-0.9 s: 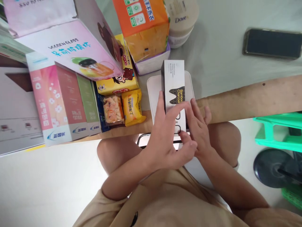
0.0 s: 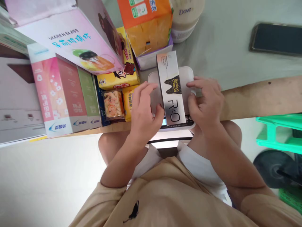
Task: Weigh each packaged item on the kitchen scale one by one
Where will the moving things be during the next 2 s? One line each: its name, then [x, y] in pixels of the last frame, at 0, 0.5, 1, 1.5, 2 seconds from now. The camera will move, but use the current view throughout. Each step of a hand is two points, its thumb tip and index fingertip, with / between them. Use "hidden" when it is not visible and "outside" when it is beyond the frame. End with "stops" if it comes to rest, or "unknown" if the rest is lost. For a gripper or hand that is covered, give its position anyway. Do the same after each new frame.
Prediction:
silver and black R&O toothpaste box: [171, 90] [171, 90] [171, 90] [171, 90] [190, 84]
left hand: [159, 105]/[158, 86] [141, 93]/[147, 86] [157, 100]/[162, 107] [178, 103]/[175, 91] [204, 128]/[202, 106]
right hand: [193, 93]/[185, 85] [206, 94]/[200, 88] [203, 97]/[196, 90] [195, 102]/[185, 92] [181, 116]/[198, 87]

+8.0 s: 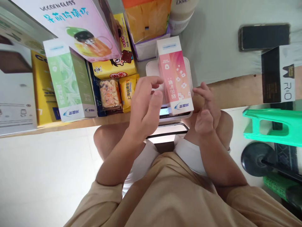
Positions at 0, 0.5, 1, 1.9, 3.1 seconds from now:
left hand: [163, 92]/[167, 86] [148, 90]/[153, 102] [150, 92]/[152, 105] [158, 101]/[155, 111] [172, 96]/[168, 105]
right hand: [203, 111]/[193, 93] [206, 105]/[197, 93] [234, 111]/[227, 99] [185, 102]/[193, 78] unknown

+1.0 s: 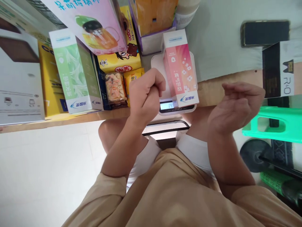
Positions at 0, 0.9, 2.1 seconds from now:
left hand: [157, 82]/[159, 95] [169, 87]/[163, 101] [178, 86]/[174, 96]
right hand: [238, 101]/[231, 90] [189, 94]/[198, 70] unknown

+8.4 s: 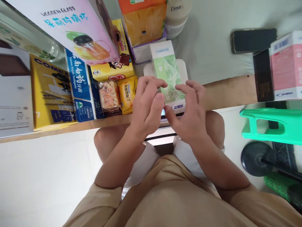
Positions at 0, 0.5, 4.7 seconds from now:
green toothpaste box: [168, 77] [184, 73] hidden
left hand: [162, 96]/[170, 90] [147, 102]/[159, 95] [142, 68]/[144, 85]
right hand: [165, 107]/[174, 89] [187, 102]/[196, 79] [225, 102]/[214, 78]

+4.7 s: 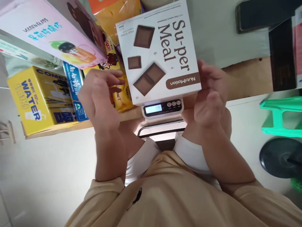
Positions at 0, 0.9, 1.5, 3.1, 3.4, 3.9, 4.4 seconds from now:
white Su-per Meal box: [159, 54] [159, 54] [159, 54] [235, 47] [279, 53] [275, 59] [282, 51]
left hand: [102, 73]/[121, 86] [96, 75]/[104, 82] [81, 80]/[108, 85] unknown
right hand: [210, 98]/[201, 70] [223, 89]/[207, 81] [226, 87]/[210, 80] [295, 96]/[294, 58] outside [254, 110]/[283, 97] [244, 114]/[272, 94]

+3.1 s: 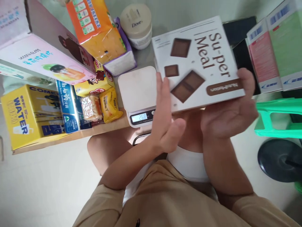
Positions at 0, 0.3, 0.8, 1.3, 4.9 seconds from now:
white Su-per Meal box: [198, 64] [234, 67] [232, 72] [238, 66] [74, 131]
right hand: [246, 103]/[239, 73] [272, 92]/[273, 72] [231, 115]/[253, 102] [223, 119]/[243, 100] [68, 150]/[71, 143]

